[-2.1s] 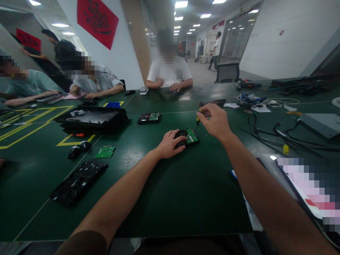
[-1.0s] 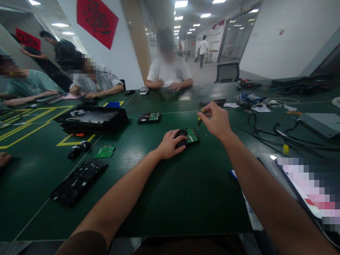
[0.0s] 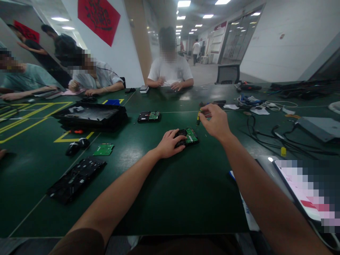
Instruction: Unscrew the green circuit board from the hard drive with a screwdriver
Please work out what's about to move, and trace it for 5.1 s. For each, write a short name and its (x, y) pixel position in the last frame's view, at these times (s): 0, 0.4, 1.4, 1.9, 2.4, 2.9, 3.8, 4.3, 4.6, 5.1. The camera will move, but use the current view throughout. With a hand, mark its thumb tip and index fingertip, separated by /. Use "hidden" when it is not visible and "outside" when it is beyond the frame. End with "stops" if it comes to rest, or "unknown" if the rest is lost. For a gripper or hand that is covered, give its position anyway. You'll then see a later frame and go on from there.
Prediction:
right hand: (201, 114)/(202, 111) (201, 114)/(202, 111) (202, 112)/(206, 112) (198, 113)/(196, 111) (196, 114)/(200, 120) (197, 113)/(198, 115) (197, 111)/(195, 117) (202, 110)/(200, 116) (205, 108)/(198, 116) (202, 110)/(199, 116)

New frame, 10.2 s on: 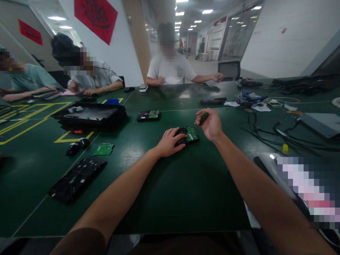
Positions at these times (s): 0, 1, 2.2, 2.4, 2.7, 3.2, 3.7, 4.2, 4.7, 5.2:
right hand: (209, 105)/(201, 114) (208, 106)/(203, 114) (204, 107)/(201, 114) (208, 105)/(201, 114) (202, 108)/(200, 115) (203, 108)/(201, 114) (205, 106)/(201, 114) (209, 104)/(200, 114) (209, 105)/(201, 114) (205, 106)/(200, 115)

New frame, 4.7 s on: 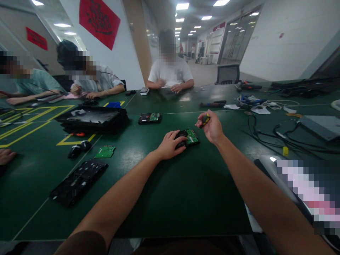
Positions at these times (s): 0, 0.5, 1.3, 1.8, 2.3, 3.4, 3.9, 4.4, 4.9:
right hand: (208, 108)/(201, 117) (204, 110)/(200, 119) (206, 108)/(201, 119) (203, 111)/(202, 119) (203, 111)/(202, 117) (202, 111)/(202, 116) (205, 109)/(202, 116) (210, 106)/(203, 116) (206, 108)/(200, 117)

